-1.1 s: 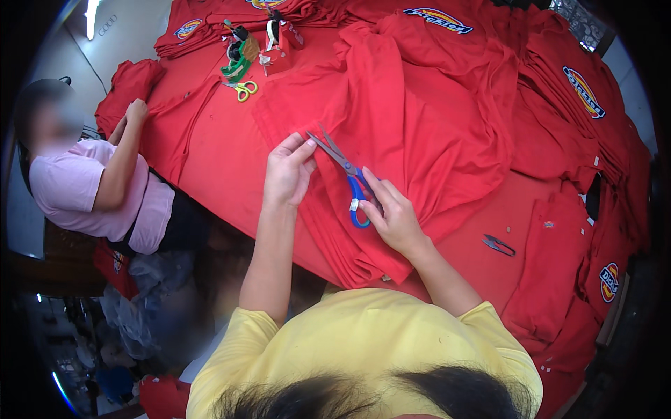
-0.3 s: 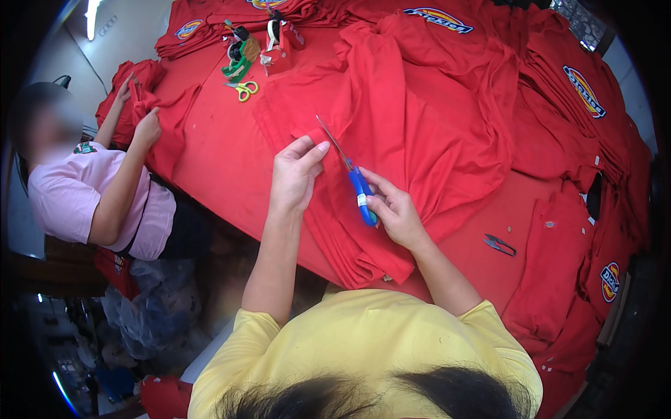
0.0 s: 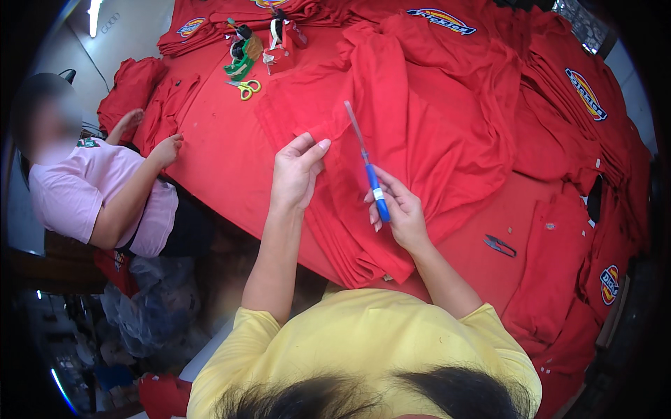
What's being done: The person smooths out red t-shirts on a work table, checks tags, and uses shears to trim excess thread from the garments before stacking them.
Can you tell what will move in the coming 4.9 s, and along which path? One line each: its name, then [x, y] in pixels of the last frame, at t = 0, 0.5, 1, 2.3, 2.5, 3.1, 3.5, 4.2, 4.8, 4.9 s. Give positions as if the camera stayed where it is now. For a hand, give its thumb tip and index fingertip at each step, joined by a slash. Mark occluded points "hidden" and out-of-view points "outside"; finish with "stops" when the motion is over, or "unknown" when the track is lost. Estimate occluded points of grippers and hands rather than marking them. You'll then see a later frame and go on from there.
blue-handled shears: [369, 171] [358, 185] [359, 182] [470, 178] [523, 201] [524, 232] [523, 226] stops
red t-shirt: [407, 131] [407, 132] [404, 132] [379, 140] [387, 147] [395, 153] [383, 160] [378, 150] [359, 119] [359, 125]
left hand: [325, 141]/[327, 128] [323, 144]/[324, 129] [329, 147]/[327, 130] [233, 78]/[224, 75] [242, 83]/[235, 81] [268, 118]/[257, 130] [330, 200]/[311, 189] [274, 111]/[266, 96] [272, 116]/[262, 121] [280, 100]/[270, 102]
right hand: [378, 195]/[371, 171] [371, 213]/[373, 180] [376, 204]/[366, 180] [474, 202]/[471, 175] [526, 227]/[530, 203] [533, 241]/[536, 233] [477, 158]/[492, 140] [499, 151]/[502, 141] [430, 60]/[444, 52] [440, 58]/[452, 52]

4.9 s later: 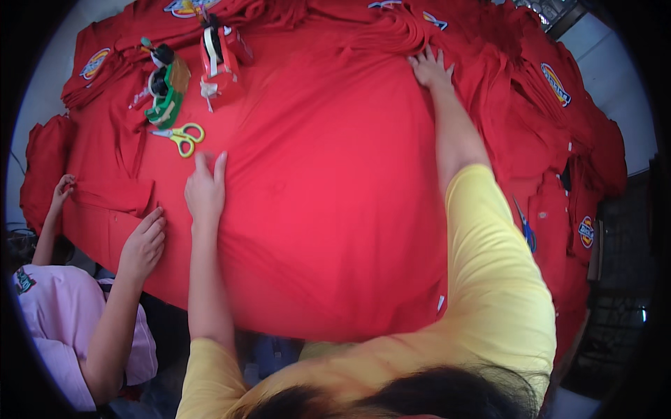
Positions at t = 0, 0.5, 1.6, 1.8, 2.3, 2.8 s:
red t-shirt: [346, 173] [357, 225] [371, 235] [380, 225] [448, 213] [448, 213]
left hand: [223, 161]/[208, 167] [200, 154]/[197, 158] [185, 166]/[175, 158] [173, 126]/[175, 123] [359, 225]/[333, 191] [329, 312]/[324, 308]
right hand: [407, 58]/[416, 48] [450, 188]/[459, 168] [432, 341]/[433, 332] [466, 288]/[464, 282] [515, 225]/[519, 212] [510, 231]/[520, 218]

